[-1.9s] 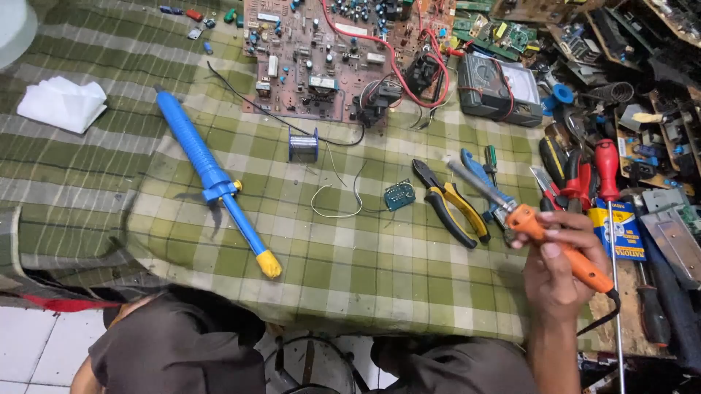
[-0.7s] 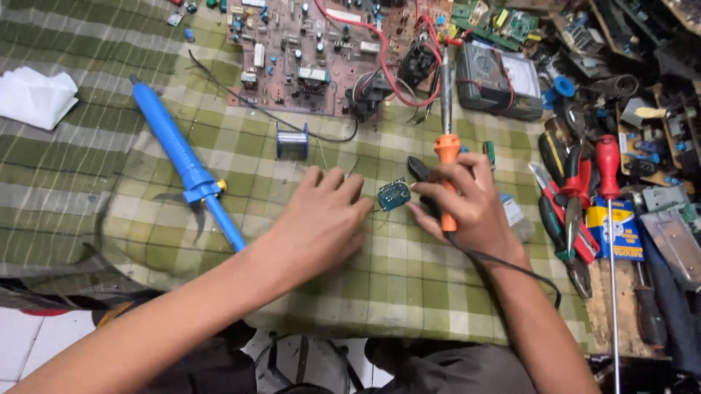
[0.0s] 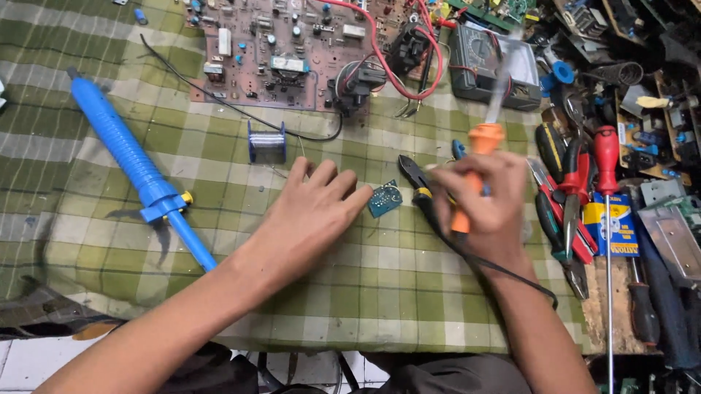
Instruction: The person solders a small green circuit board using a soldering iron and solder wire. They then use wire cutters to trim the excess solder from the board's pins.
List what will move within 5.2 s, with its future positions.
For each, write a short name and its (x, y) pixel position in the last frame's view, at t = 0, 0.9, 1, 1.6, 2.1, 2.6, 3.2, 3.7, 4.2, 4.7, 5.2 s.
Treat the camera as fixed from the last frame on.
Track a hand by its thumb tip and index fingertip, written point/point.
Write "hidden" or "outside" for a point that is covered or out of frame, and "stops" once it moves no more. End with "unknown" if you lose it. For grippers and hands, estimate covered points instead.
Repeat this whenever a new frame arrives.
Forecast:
orange-handled soldering iron: (486, 134) (436, 154) (445, 150) (622, 181) (486, 294) (438, 306) (429, 300) (430, 300) (425, 296) stops
small green circuit board: (384, 199) (385, 215) stops
left hand: (338, 211)/(357, 204) (354, 210)/(356, 201) (353, 213)/(357, 205) (355, 220)/(355, 211) (345, 214)/(356, 209) (342, 215)/(359, 208) stops
right hand: (443, 179)/(435, 178) (407, 209)/(406, 208) (410, 207)/(407, 201) (617, 222)/(642, 215) (497, 327)/(512, 321) (447, 328)/(456, 328) (435, 329)/(442, 329) (435, 329)/(444, 329) (431, 324)/(440, 323) stops

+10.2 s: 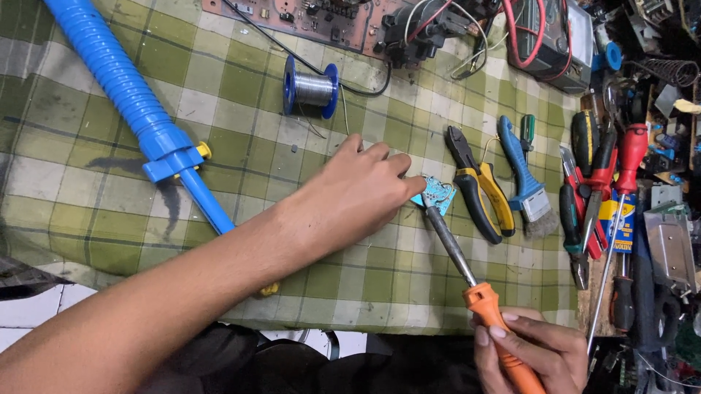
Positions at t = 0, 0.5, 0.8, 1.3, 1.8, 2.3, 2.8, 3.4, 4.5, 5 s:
orange-handled soldering iron: (480, 297) (481, 298) (477, 297) (479, 298) (533, 310) (572, 317) (586, 325) (614, 322) outside outside
left hand: (385, 191)/(411, 186) (385, 193)/(413, 185) (381, 193)/(410, 186) (385, 194)/(411, 185) (389, 191)/(408, 188) (396, 194)/(400, 190) (399, 194)/(397, 190) (414, 203)/(406, 195) (411, 217)/(417, 197) (403, 205)/(421, 198)
right hand: (482, 326)/(497, 330) (483, 329)/(499, 334) (480, 325)/(494, 332) (479, 327)/(495, 332) (543, 335)/(549, 346) (581, 347)/(602, 358) (596, 355)/(618, 370) (620, 354)/(643, 366) outside outside

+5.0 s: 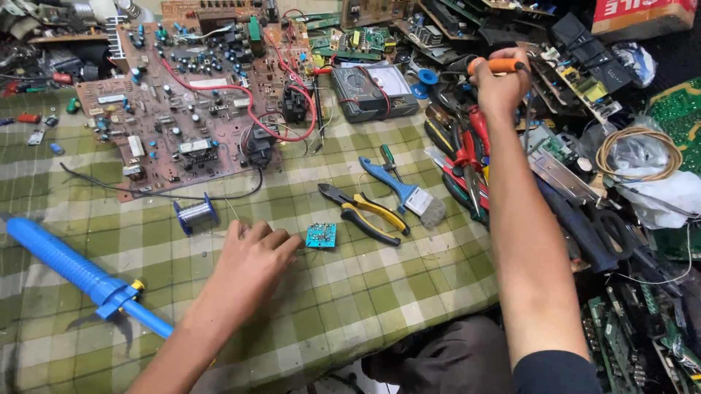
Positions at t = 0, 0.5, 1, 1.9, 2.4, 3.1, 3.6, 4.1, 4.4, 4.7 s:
small green circuit board: (321, 234) (321, 234) (318, 239) (318, 248) (325, 233) (326, 250) (319, 268) stops
yellow and black wire cutters: (359, 209) (359, 209) (359, 209) (359, 209) (359, 209) (359, 209) (359, 209) (358, 207) (359, 190) (349, 216)
thin dark wire: hidden hidden hidden (286, 227) (260, 196) (265, 199) (292, 236) (286, 230) (278, 234) (270, 231)
left hand: (286, 254)/(294, 243) (275, 244)/(290, 238) (289, 242)/(293, 229) (291, 242)/(294, 219) (271, 222)/(262, 205) (277, 225)/(263, 205) (291, 243)/(293, 226) (283, 237)/(285, 233) (278, 235)/(279, 231) (271, 232)/(276, 225)
right hand: (482, 60)/(495, 58) (330, 221)/(326, 186) (314, 263)/(300, 219) (323, 264)/(304, 209) (320, 250)/(312, 214) (322, 253)/(312, 219) (337, 272)/(322, 229) (364, 227)/(375, 210) (365, 208)/(363, 210) (336, 235)/(363, 233)

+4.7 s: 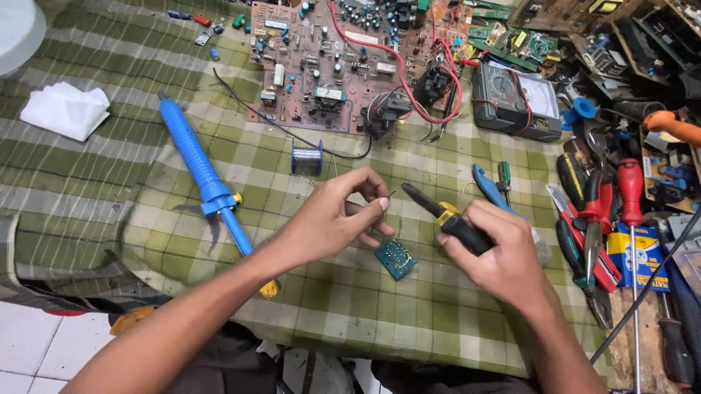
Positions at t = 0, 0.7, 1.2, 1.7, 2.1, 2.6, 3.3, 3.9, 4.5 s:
right hand: (438, 235)/(469, 245) (435, 235)/(456, 243) (432, 234)/(455, 243) (433, 232)/(454, 241) (432, 234)/(454, 244) (429, 235)/(454, 245) (441, 237)/(449, 200) (440, 236)/(435, 196) (443, 239)/(445, 207)

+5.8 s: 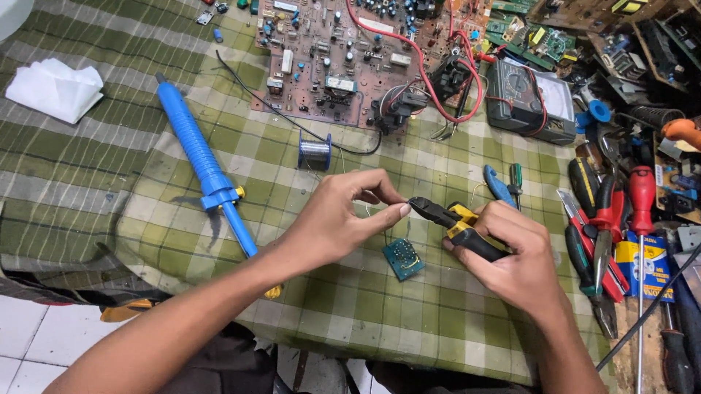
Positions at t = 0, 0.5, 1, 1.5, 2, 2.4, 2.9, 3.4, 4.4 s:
small green circuit board: (403, 259) (403, 259) (403, 259) (403, 259) (403, 255) (403, 256) (402, 258) (403, 257) (389, 250)
thin dark wire: (393, 217) (393, 216) (393, 216) (393, 217) (391, 217) (392, 217) (391, 220) (387, 222) (395, 202)

